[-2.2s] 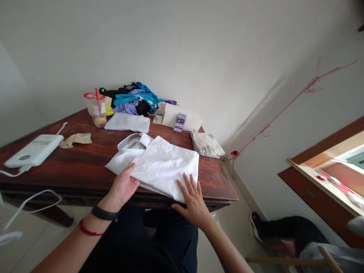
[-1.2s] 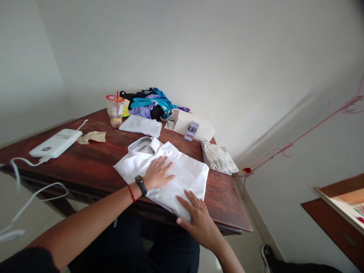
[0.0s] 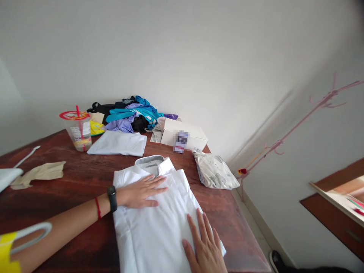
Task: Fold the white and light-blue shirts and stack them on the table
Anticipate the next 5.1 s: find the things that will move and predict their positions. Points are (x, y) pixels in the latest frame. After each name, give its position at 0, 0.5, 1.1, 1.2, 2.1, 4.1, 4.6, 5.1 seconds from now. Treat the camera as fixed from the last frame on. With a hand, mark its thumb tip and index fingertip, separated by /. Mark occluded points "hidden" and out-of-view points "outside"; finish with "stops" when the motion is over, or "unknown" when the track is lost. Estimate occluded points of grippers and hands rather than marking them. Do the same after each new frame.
white collared shirt: (162, 216) (172, 213) (173, 217) (173, 217) (175, 222) (170, 220) (172, 217) (178, 229)
left hand: (158, 206)/(169, 189) (175, 200)/(182, 190) (136, 191)/(137, 185) (142, 191)/(139, 184) (147, 184)/(141, 168) (137, 199)/(131, 183) (143, 221)/(142, 193) (140, 261)/(146, 227)

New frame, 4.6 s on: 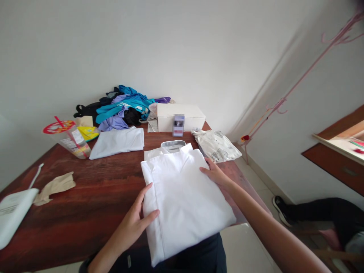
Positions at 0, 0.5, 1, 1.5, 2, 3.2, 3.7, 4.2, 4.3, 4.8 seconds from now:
white collared shirt: (182, 197) (188, 207) (195, 232) (204, 259) (195, 245) (204, 268) (187, 216) (189, 214) (190, 215) (191, 220)
left hand: (156, 208)/(151, 184) (161, 238)/(160, 212) outside outside outside outside (155, 196)/(153, 187) (163, 186)/(155, 177) (162, 182)/(153, 171) (185, 199)/(185, 179)
right hand: (199, 168)/(200, 160) (224, 201)/(215, 179) (272, 266)/(262, 255) outside outside/(246, 257) outside/(274, 254) (216, 186)/(215, 190) unknown

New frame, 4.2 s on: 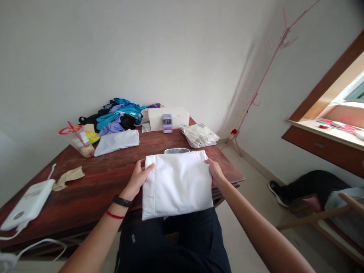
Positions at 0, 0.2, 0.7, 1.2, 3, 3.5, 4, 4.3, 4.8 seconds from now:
white collared shirt: (177, 184) (178, 184) (178, 184) (178, 180) (177, 208) (143, 161) (119, 129) (119, 140) (116, 141)
left hand: (154, 163)/(149, 160) (154, 161)/(147, 156) (171, 168)/(170, 156) (175, 171)/(174, 158) unknown

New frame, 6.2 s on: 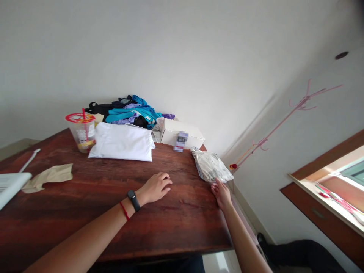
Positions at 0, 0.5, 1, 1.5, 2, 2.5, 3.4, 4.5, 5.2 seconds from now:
cartoon-print pajama shirt: (212, 166) (212, 166) (212, 166) (212, 166) (212, 166) (212, 166) (212, 166) (212, 167) (193, 189)
left hand: (169, 188)/(172, 184) (169, 187)/(172, 184) (170, 185)/(173, 184) (170, 185)/(173, 183) (171, 185)/(173, 184) (170, 185)/(172, 184) (171, 187)/(172, 185) (171, 189)/(173, 186) (165, 168)/(167, 166)

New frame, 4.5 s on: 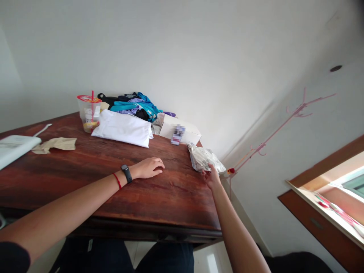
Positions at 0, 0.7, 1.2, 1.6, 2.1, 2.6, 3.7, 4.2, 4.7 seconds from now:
cartoon-print pajama shirt: (206, 159) (182, 169) (179, 172) (180, 171) (180, 173) (180, 181) (168, 215) (166, 216) (165, 217)
left hand: (163, 170)/(165, 169) (159, 150)/(161, 151) (166, 166)/(165, 168) (167, 172)/(171, 162) (168, 175)/(176, 166) (159, 155)/(164, 156) (168, 174)/(170, 176) (188, 181)/(178, 180) unknown
right hand: (208, 163)/(208, 166) (178, 174)/(173, 182) (195, 166)/(196, 166) (199, 169)/(199, 168) (200, 169)/(199, 169) unknown

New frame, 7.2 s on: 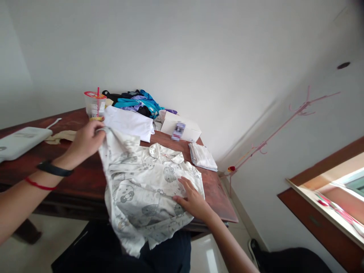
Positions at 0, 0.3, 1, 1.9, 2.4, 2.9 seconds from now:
cartoon-print pajama shirt: (151, 190) (150, 190) (158, 191) (152, 190) stops
left hand: (108, 135)/(109, 130) (111, 153)/(122, 146) (133, 185)/(138, 171) (162, 147)/(166, 139) (159, 149)/(164, 144) (165, 145)/(163, 144)
right hand: (176, 198)/(177, 180) (163, 194)/(159, 186) unknown

